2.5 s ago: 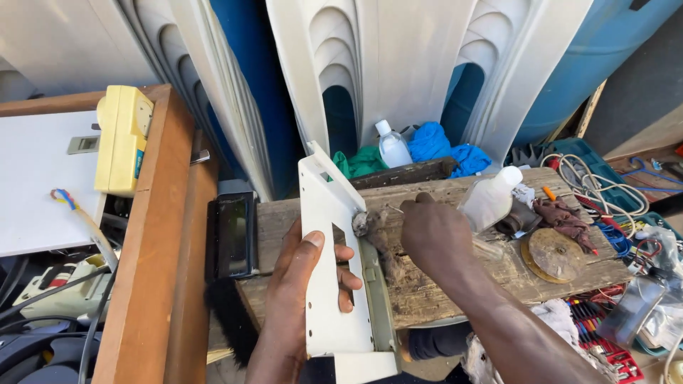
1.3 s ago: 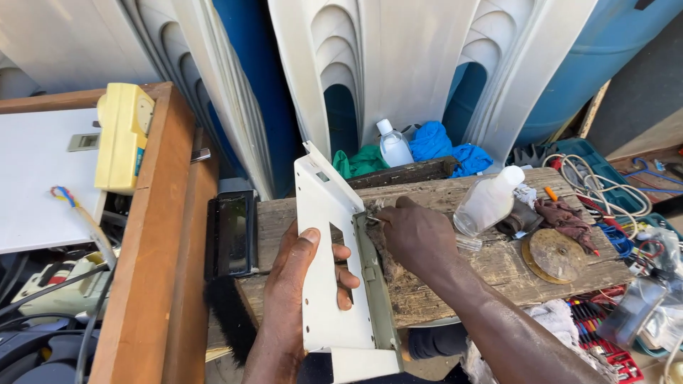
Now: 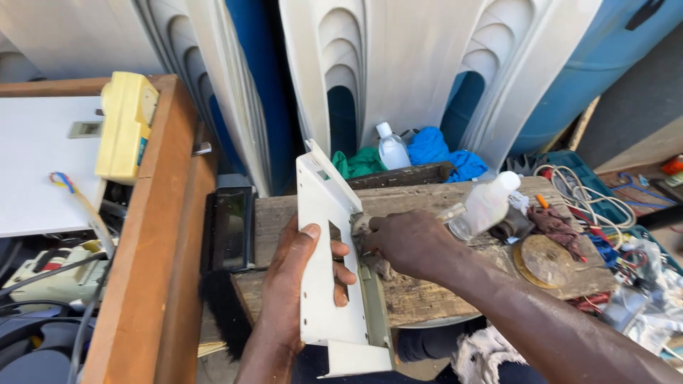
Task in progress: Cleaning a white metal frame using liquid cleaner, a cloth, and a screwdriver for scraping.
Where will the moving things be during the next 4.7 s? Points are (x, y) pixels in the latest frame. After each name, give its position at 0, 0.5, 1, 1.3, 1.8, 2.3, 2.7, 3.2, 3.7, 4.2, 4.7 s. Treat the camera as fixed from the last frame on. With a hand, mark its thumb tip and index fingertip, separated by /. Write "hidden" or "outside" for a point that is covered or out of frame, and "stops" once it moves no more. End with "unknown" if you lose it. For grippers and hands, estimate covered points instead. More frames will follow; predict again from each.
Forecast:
white metal frame with rectangular cutout: (337, 263) (333, 268) (337, 269) (336, 271) (335, 271) (338, 272) (339, 273) (335, 268) (328, 272) (341, 259) (392, 274)
small dirty gray-brown cloth: (365, 229) (368, 259) (367, 267) (369, 258) (384, 280) (374, 269) (380, 278) (382, 291) (401, 267) (422, 241) (480, 306)
clear-handled screwdriver: (444, 217) (442, 257) (384, 265) (380, 280) (392, 295) (384, 267) (427, 318) (425, 330) (392, 264) (454, 222) (496, 269)
left hand: (313, 232)/(318, 209) (304, 237)/(320, 227) (306, 238)/(321, 236) (307, 243)/(317, 227) (310, 242)/(316, 220) (306, 243)/(319, 241) (303, 248)/(344, 260) (296, 247)/(343, 261) (267, 257)/(326, 267) (296, 257)/(344, 258) (446, 383)/(422, 270)
right hand: (380, 250)/(367, 257) (389, 248)/(384, 245) (375, 277)/(376, 282) (382, 280)/(370, 274) (387, 308)/(381, 308) (369, 275)/(374, 267) (375, 308)/(371, 299) (370, 322)/(375, 321) (383, 260)/(396, 280) (429, 224)/(417, 230) (472, 271)/(457, 273)

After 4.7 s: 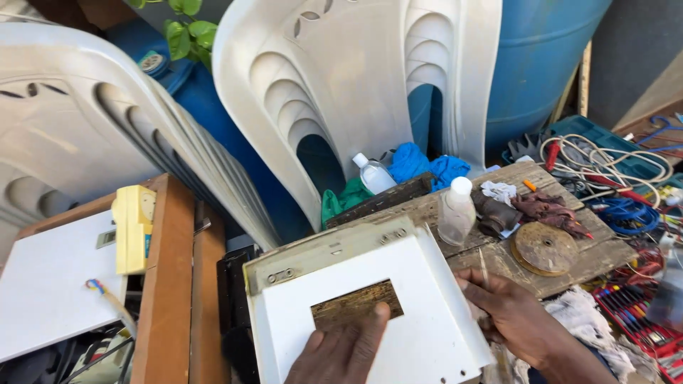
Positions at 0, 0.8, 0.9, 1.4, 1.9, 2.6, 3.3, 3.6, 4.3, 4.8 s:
white metal frame with rectangular cutout: (359, 307) (358, 320) (359, 321) (357, 308) (350, 307) (351, 309) (347, 306) (361, 315) (345, 310) (346, 313)
small dirty gray-brown cloth: (478, 314) (439, 296) (439, 295) (443, 349) (415, 350) (384, 328) (382, 326) (374, 254) (392, 312) (375, 252)
clear-handled screwdriver: (485, 273) (455, 274) (455, 277) (464, 316) (451, 317) (430, 317) (431, 330) (405, 215) (392, 251) (384, 272)
left hand: outside/(384, 298) outside/(359, 319) (356, 357)/(353, 309) (337, 284)/(364, 309) (314, 286)/(346, 280) (312, 274)/(375, 275) (305, 283)/(353, 260) (320, 280)/(368, 260) (315, 291)/(344, 269) (355, 291)/(339, 292)
right hand: (462, 280)/(449, 284) (439, 281)/(435, 287) (438, 281)/(437, 288) (437, 331)/(433, 329) (420, 320)/(410, 316) (396, 313)/(403, 318) (401, 327)/(406, 336) (382, 229)/(383, 236) (411, 314)/(410, 311) (400, 274)/(393, 264)

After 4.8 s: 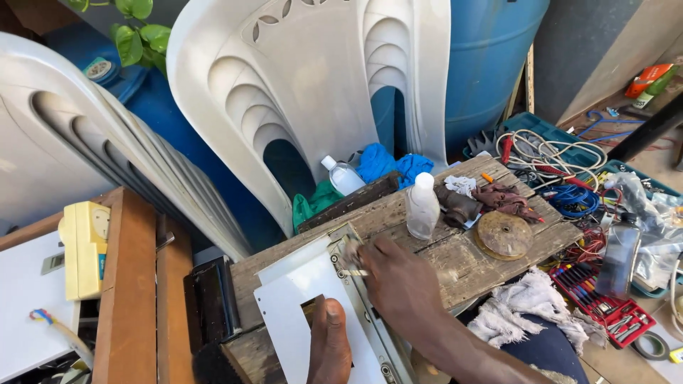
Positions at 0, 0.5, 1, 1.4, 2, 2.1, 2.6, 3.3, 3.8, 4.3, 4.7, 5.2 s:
white metal frame with rectangular cutout: (326, 318) (323, 317) (310, 312) (314, 312) (315, 317) (316, 315) (316, 317) (317, 325) (323, 326) (323, 325) (324, 329) (312, 322)
small dirty gray-brown cloth: (350, 254) (361, 271) (343, 280) (368, 294) (337, 242) (341, 248) (408, 334) (325, 238) (341, 241) (348, 245) (349, 250) (345, 250)
clear-handled screwdriver: (361, 273) (371, 292) (413, 275) (385, 324) (400, 250) (407, 253) (380, 252) (339, 250) (359, 243) (369, 249) (342, 231) (358, 236)
clear plastic bottle with white cap: (422, 209) (422, 209) (422, 209) (422, 209) (422, 209) (422, 209) (422, 209) (422, 209) (422, 209) (422, 209) (422, 209) (446, 193)
left hand: (332, 295)/(317, 297) (337, 298)/(316, 300) (286, 299)/(309, 273) (319, 287)/(309, 277) (327, 293)/(330, 309) (325, 289)/(329, 312) (321, 289)/(324, 312) (345, 298)/(332, 291) (373, 297)/(337, 286) (377, 298)/(332, 285) (377, 298)/(330, 282) (369, 302)/(345, 287)
right hand: (377, 274)/(369, 265) (382, 285)/(379, 281) (352, 285)/(361, 286) (396, 310)/(382, 299) (358, 254)/(345, 238) (363, 257)/(350, 245) (411, 331)/(424, 345) (344, 250)/(335, 242) (356, 245)/(356, 245) (375, 248)/(355, 241) (347, 237)/(342, 230) (354, 245)/(358, 231)

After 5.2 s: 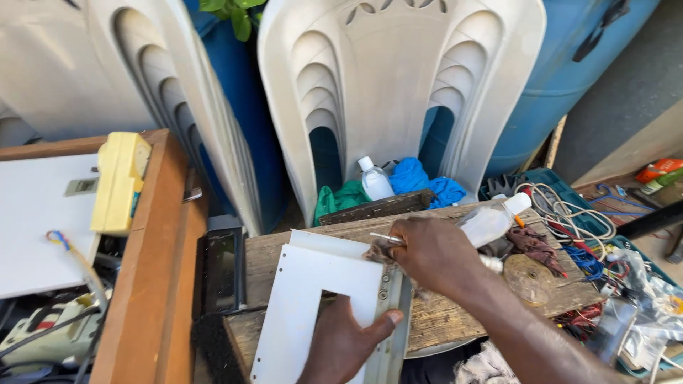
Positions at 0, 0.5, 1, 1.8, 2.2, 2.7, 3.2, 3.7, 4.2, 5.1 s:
white metal frame with rectangular cutout: (333, 315) (353, 317) (343, 272) (341, 275) (341, 275) (342, 276) (342, 276) (343, 276) (342, 275) (348, 275)
small dirty gray-brown cloth: (380, 252) (419, 271) (424, 302) (426, 313) (426, 307) (422, 316) (417, 318) (422, 320) (409, 336) (368, 352)
clear-handled screwdriver: (397, 241) (443, 258) (465, 272) (471, 306) (453, 332) (485, 322) (462, 312) (453, 294) (444, 313) (398, 342)
clear plastic bottle with white cap: (491, 222) (476, 235) stops
left hand: (398, 309)/(368, 288) (432, 316)/(389, 293) (401, 273)/(364, 287) (412, 320)/(434, 304) (420, 316)/(421, 311) (413, 321)/(420, 297) (405, 322)/(419, 288) (404, 323)/(419, 290) (399, 319)/(418, 283) (382, 283)/(395, 260)
right hand: (393, 249)/(396, 236) (430, 272)/(435, 276) (453, 285)/(452, 283) (477, 284)/(479, 256) (458, 328)/(446, 284) (451, 312)/(430, 324) (433, 318)/(457, 358) (422, 306)/(452, 340) (413, 320)/(422, 361) (371, 338)/(374, 342)

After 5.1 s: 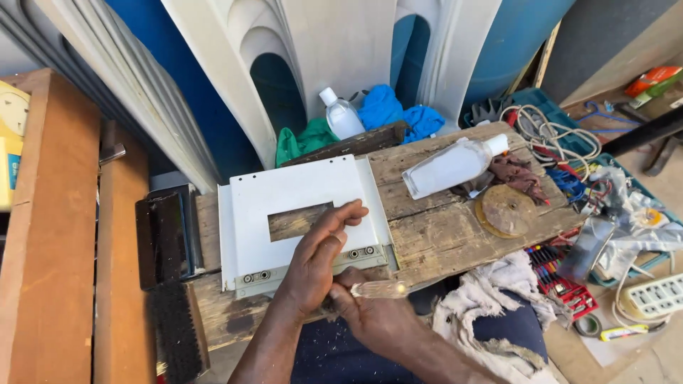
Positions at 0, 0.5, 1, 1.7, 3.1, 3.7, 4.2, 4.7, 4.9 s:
small dirty gray-brown cloth: (334, 304) (393, 273) (392, 274) (394, 254) (378, 194) (387, 245) (397, 260) (395, 271) (387, 264)
clear-handled screwdriver: (366, 290) (438, 254) (447, 261) (433, 212) (388, 153) (385, 201) (430, 244) (464, 251) (453, 252)
left hand: (340, 232)/(356, 203) (354, 238)/(362, 205) (353, 242)/(366, 208) (357, 242)/(369, 212) (355, 238)/(363, 208) (355, 236)/(361, 204) (350, 241)/(362, 207) stops
right hand: (335, 290)/(341, 293) (403, 261)/(396, 242) (407, 271)/(400, 251) (395, 223)/(415, 255) (367, 165)/(383, 186) (373, 224)/(401, 238) (402, 249)/(405, 272) (420, 256)/(400, 261) (407, 258)/(389, 262)

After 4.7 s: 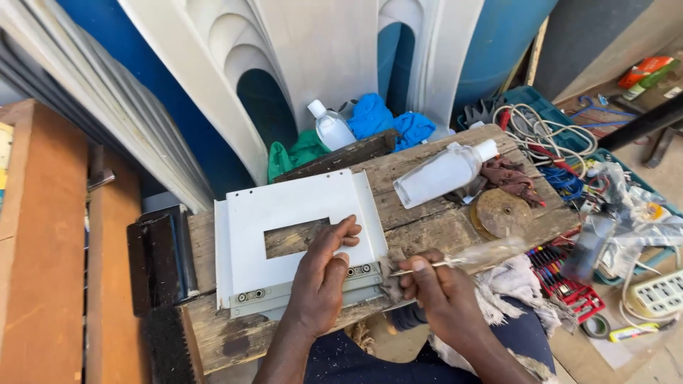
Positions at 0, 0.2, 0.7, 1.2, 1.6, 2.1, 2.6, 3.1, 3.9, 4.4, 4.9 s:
small dirty gray-brown cloth: (393, 283) (384, 276) (388, 282) (364, 279) (362, 279) (353, 277) (352, 282) (375, 280) (253, 325) (256, 328) (363, 322)
clear-handled screwdriver: (461, 259) (449, 261) (465, 257) (422, 263) (420, 255) (402, 260) (407, 254) (476, 259) (280, 267) (290, 276) (521, 273)
left hand: (342, 252)/(350, 220) (342, 254)/(353, 222) (370, 275)/(381, 265) (331, 279)/(342, 265) (335, 276)/(342, 262) (321, 273)/(335, 242) (326, 281)/(344, 258) (368, 286)/(366, 275) (238, 314)/(239, 294) (235, 312)/(242, 296) (346, 323)/(347, 318)
right hand: (416, 266)/(397, 272) (404, 269)/(386, 274) (423, 260)/(406, 261) (380, 277)/(367, 269) (378, 272)/(375, 285) (368, 275)/(361, 260) (367, 266)/(394, 303) (420, 268)/(402, 259) (243, 294)/(248, 295) (246, 308)/(253, 318) (463, 278)/(439, 280)

